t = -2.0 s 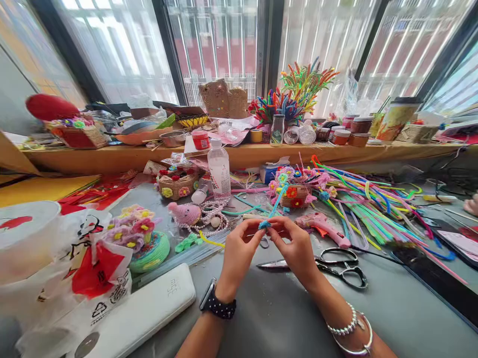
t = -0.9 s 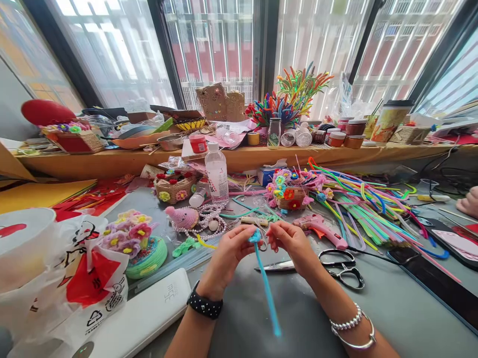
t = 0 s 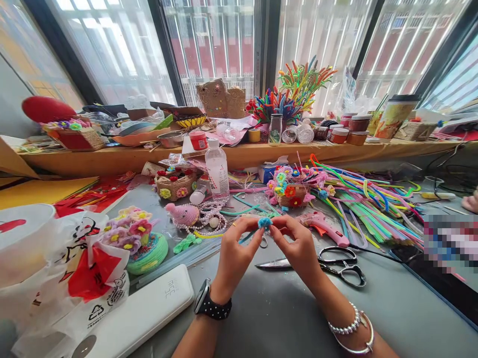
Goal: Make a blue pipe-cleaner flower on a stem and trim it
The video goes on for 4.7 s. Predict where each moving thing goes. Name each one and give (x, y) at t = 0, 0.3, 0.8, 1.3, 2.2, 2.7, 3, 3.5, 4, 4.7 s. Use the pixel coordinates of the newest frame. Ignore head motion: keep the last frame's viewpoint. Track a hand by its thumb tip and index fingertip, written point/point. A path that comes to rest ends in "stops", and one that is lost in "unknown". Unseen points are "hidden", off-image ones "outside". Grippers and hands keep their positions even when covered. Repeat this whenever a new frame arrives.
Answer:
blue pipe-cleaner flower with stem: (260, 228) (262, 225) (263, 226) (257, 221) (252, 220) (250, 221) (248, 221) (251, 216) (252, 215) (257, 212)
right hand: (272, 228)/(268, 226) (270, 231)/(262, 227) (269, 231)/(263, 234) (270, 228)/(264, 226) (267, 230)/(260, 228) (268, 229)/(262, 231) (267, 231)/(264, 237) stops

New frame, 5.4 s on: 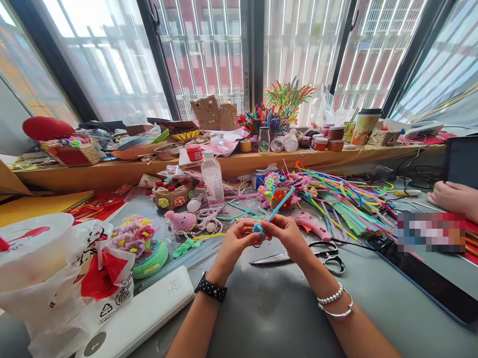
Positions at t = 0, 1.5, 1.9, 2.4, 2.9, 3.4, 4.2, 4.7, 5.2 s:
blue pipe-cleaner flower with stem: (270, 217) (262, 217) (264, 218) (263, 220) (266, 216) (265, 214) (262, 226) (252, 220) (245, 214)
left hand: (262, 233)/(260, 227) (255, 230)/(254, 233) (250, 224)/(260, 223) (251, 224)/(263, 231) (258, 226)/(260, 234) (259, 227)/(263, 234) (254, 223)/(262, 242) (248, 222)/(261, 225) (249, 223)/(254, 219)

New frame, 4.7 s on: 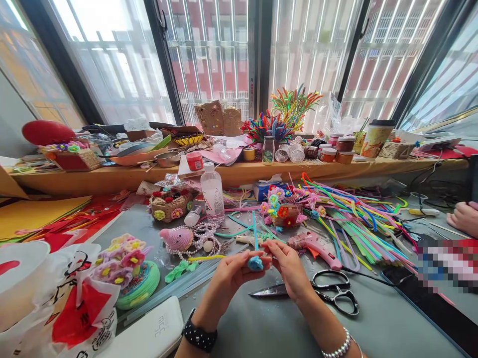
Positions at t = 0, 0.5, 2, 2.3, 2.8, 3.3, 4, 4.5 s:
blue pipe-cleaner flower with stem: (256, 247) (248, 239) (253, 236) (254, 237) (256, 237) (256, 236) (258, 237) (251, 238)
left hand: (251, 252)/(266, 255) (253, 251)/(258, 245) (254, 257)/(257, 250) (253, 256)/(256, 251) (254, 256)/(259, 248) (253, 257)/(259, 250) (252, 256)/(258, 252) (253, 256)/(255, 251)
right hand: (269, 241)/(262, 246) (258, 255)/(257, 253) (260, 254)/(255, 258) (260, 254)/(254, 256) (261, 254)/(256, 257) (261, 254)/(256, 260) (261, 255)/(257, 260) (261, 253)/(257, 252)

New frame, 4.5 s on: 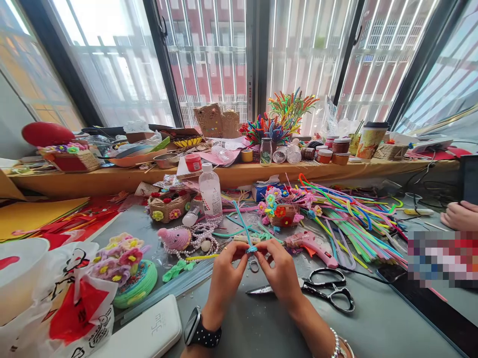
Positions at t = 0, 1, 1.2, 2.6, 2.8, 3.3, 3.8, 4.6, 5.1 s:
blue pipe-cleaner flower with stem: (248, 237) (251, 236) (248, 236) (266, 247) (264, 246) (253, 243) (230, 243) (225, 254) (244, 280)
left hand: (250, 253)/(252, 249) (251, 255)/(258, 252) (250, 253)/(255, 247) (256, 255)/(252, 267) (259, 259)/(255, 269) (238, 244)/(237, 246) (221, 241)/(221, 237) (218, 238)/(216, 236) (259, 257)/(257, 264)
right hand: (258, 251)/(254, 250) (259, 256)/(255, 261) (256, 252)/(252, 253) (258, 249)/(258, 253) (264, 244)/(263, 251) (277, 235)/(275, 235) (255, 251)/(256, 254) (239, 295)/(245, 296) (258, 253)/(255, 252)

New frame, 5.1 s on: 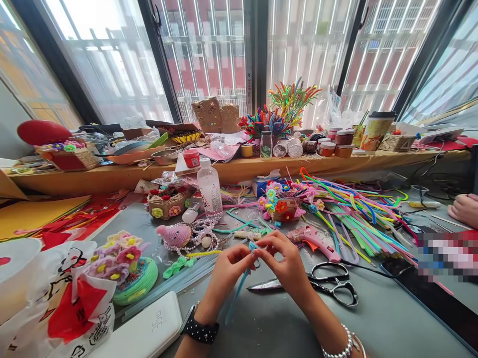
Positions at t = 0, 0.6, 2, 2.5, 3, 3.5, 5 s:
blue pipe-cleaner flower with stem: (243, 277) (253, 253) (223, 232) (250, 249) (230, 273) (217, 260) (228, 268)
yellow pipe cleaner: (205, 253) (205, 253) (205, 253) (218, 241) (250, 241) (222, 232) (242, 237)
left hand: (258, 254)/(257, 261) (257, 259)/(260, 261) (218, 249)/(224, 247) (240, 254)/(247, 253) (240, 249)/(238, 252) (226, 237)/(226, 245) (250, 248)/(250, 256)
right hand: (258, 249)/(254, 249) (259, 247)/(258, 253) (260, 250)/(255, 248) (254, 253)/(251, 255) (264, 240)/(261, 246) (262, 242)/(258, 242) (255, 249)/(252, 241)

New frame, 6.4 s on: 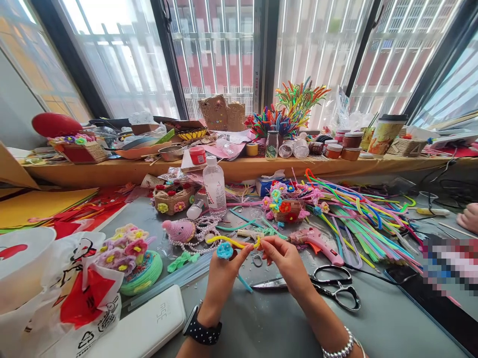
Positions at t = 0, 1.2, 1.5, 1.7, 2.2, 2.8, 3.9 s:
blue pipe-cleaner flower with stem: (232, 264) (233, 263) (233, 262) (233, 263) (236, 269) (241, 277) (238, 268)
yellow pipe cleaner: (234, 242) (235, 232) (233, 232) (232, 238) (233, 271) (231, 286) (253, 272)
left hand: (253, 247)/(252, 247) (246, 240)/(246, 253) (246, 240)/(245, 252) (253, 246)/(254, 245) (249, 243)/(256, 254) (261, 257)/(260, 268) (258, 251)/(258, 257)
right hand: (263, 242)/(258, 244) (261, 249)/(251, 246) (256, 253)/(252, 249) (262, 245)/(259, 247) (263, 251)/(262, 259) (262, 251)/(263, 260) (264, 243)/(264, 250)

